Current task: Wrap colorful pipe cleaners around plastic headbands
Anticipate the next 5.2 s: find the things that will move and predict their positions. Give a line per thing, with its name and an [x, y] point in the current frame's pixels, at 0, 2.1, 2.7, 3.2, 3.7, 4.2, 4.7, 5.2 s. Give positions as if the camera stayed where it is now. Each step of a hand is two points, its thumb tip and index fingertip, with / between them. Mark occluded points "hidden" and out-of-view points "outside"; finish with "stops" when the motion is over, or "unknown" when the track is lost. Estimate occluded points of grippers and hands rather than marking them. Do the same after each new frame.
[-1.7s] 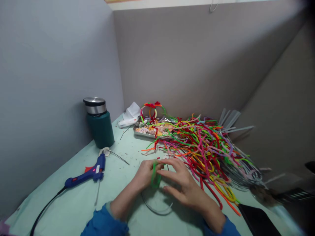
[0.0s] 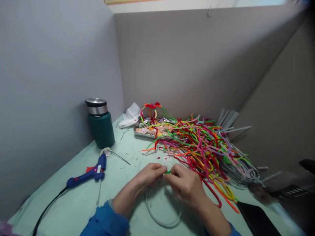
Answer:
gray plastic headband: [163, 200] [169, 205] [168, 198] [165, 189] [168, 186] [167, 190] [164, 191] [160, 189]
green pipe cleaner: [168, 173] [182, 187] [181, 183] [172, 186] [174, 175] [173, 167] [169, 168] [169, 176]
left hand: [171, 169]/[164, 176] [173, 175]/[173, 179] [173, 169]/[171, 178] [168, 162]/[169, 171] [168, 167]/[168, 170] [169, 170]/[171, 175] [169, 168]/[168, 172] [166, 166]/[167, 172]

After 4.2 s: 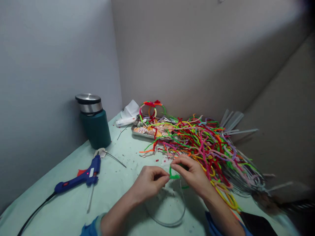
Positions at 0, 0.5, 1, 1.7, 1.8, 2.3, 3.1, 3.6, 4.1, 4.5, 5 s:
gray plastic headband: [165, 201] [163, 201] [158, 198] [159, 205] [156, 206] [162, 213] [163, 208] [158, 204] [160, 201] [161, 205] [163, 213]
green pipe cleaner: [173, 174] [168, 175] [168, 184] [171, 191] [179, 198] [179, 194] [169, 179] [164, 181] [170, 186] [170, 194] [176, 183]
left hand: [169, 177]/[170, 183] [169, 175]/[167, 179] [165, 172]/[166, 178] [169, 171]/[169, 177] [169, 173]/[169, 181] [172, 185]/[175, 190] [169, 179]/[168, 185] [166, 174]/[167, 181] [168, 170]/[169, 175] [169, 171]/[170, 178] [174, 180]/[176, 189]
right hand: [173, 165]/[172, 168] [174, 185]/[167, 187] [186, 177]/[180, 171] [165, 182]/[165, 186] [167, 179]/[166, 182] [172, 174]/[174, 181] [172, 189]/[167, 192] [172, 212]/[164, 191] [166, 179]/[161, 193] [162, 183]/[163, 192] [173, 180]/[171, 175]

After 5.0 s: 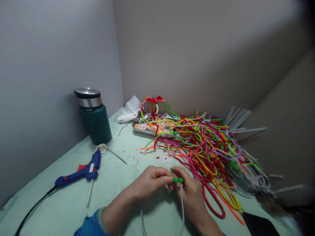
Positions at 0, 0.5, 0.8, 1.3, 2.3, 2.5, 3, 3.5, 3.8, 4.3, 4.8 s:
gray plastic headband: [162, 211] [168, 212] [168, 213] [166, 206] [166, 201] [168, 200] [167, 203] [162, 219] [163, 208] [162, 202] [165, 201]
green pipe cleaner: [177, 182] [179, 184] [176, 177] [177, 164] [165, 188] [165, 191] [175, 188] [176, 187] [168, 181] [171, 183] [169, 184]
left hand: [174, 179]/[177, 187] [177, 183]/[176, 181] [175, 183]/[174, 180] [168, 176]/[167, 186] [170, 169]/[170, 173] [171, 169]/[170, 175] [170, 170]/[169, 175] [171, 185]/[171, 190] [170, 179]/[168, 185] [169, 174]/[168, 179] [170, 170]/[170, 178]
right hand: [174, 177]/[172, 172] [175, 167]/[169, 178] [177, 169]/[177, 178] [176, 178]/[174, 179] [166, 179]/[162, 186] [166, 178]/[164, 186] [170, 176]/[169, 183] [173, 178]/[174, 182] [173, 185]/[168, 186] [190, 177]/[187, 164] [166, 181]/[160, 189]

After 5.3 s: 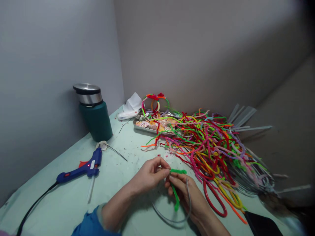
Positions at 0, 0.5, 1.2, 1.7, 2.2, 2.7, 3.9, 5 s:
gray plastic headband: [170, 197] [166, 207] [164, 205] [164, 202] [165, 200] [169, 196] [165, 207] [170, 200]
green pipe cleaner: [175, 182] [178, 181] [170, 177] [181, 187] [177, 189] [179, 174] [173, 180] [181, 181]
left hand: [173, 170]/[168, 171] [172, 178]/[170, 180] [169, 177]/[168, 182] [173, 177]/[170, 178] [173, 176]/[172, 177] [173, 170]/[170, 172] [172, 177]/[169, 184] [175, 175]/[175, 181]
right hand: [167, 176]/[165, 178] [177, 170]/[178, 177] [176, 185]/[170, 186] [197, 164]/[188, 161] [167, 184]/[164, 192] [175, 173]/[173, 177] [174, 188]/[171, 190] [170, 177]/[170, 184]

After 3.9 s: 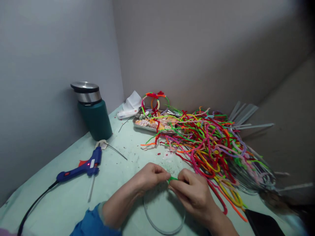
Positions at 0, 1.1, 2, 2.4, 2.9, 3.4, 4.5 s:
gray plastic headband: [165, 206] [170, 198] [173, 202] [173, 200] [171, 205] [170, 212] [167, 199]
green pipe cleaner: [173, 179] [181, 179] [181, 177] [182, 176] [182, 183] hidden [175, 181]
left hand: [172, 176]/[169, 183] [175, 174]/[176, 180] [173, 173]/[175, 186] [171, 176]/[170, 180] [174, 178]/[174, 189] [177, 182]/[167, 190] [174, 177]/[172, 177]
right hand: [174, 187]/[171, 189] [170, 176]/[170, 183] [174, 175]/[175, 182] [173, 175]/[175, 180] [174, 175]/[176, 182] [175, 184]/[173, 189] [167, 182]/[164, 184]

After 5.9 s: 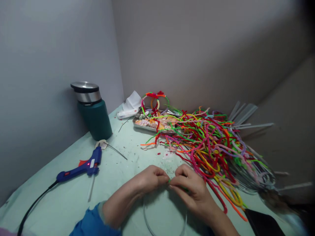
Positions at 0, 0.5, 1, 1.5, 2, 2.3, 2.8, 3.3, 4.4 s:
gray plastic headband: [165, 210] [167, 202] [168, 200] [171, 202] [168, 211] [166, 209] [167, 199] [170, 196] [166, 212]
green pipe cleaner: [179, 185] [177, 182] [176, 181] [182, 180] [177, 182] [177, 181] [175, 180] [180, 174] [170, 184]
left hand: [173, 180]/[168, 185] [175, 178]/[172, 178] [174, 178]/[172, 177] [174, 172]/[168, 177] [175, 180]/[169, 186] [175, 177]/[168, 184] [174, 179]/[171, 176] [175, 172]/[171, 173] [173, 180]/[167, 182]
right hand: [174, 184]/[171, 189] [188, 163]/[183, 167] [168, 186]/[164, 187] [174, 175]/[175, 179] [175, 178]/[176, 184] [173, 189]/[168, 188] [172, 179]/[169, 186] [172, 175]/[170, 182] [173, 189]/[172, 192]

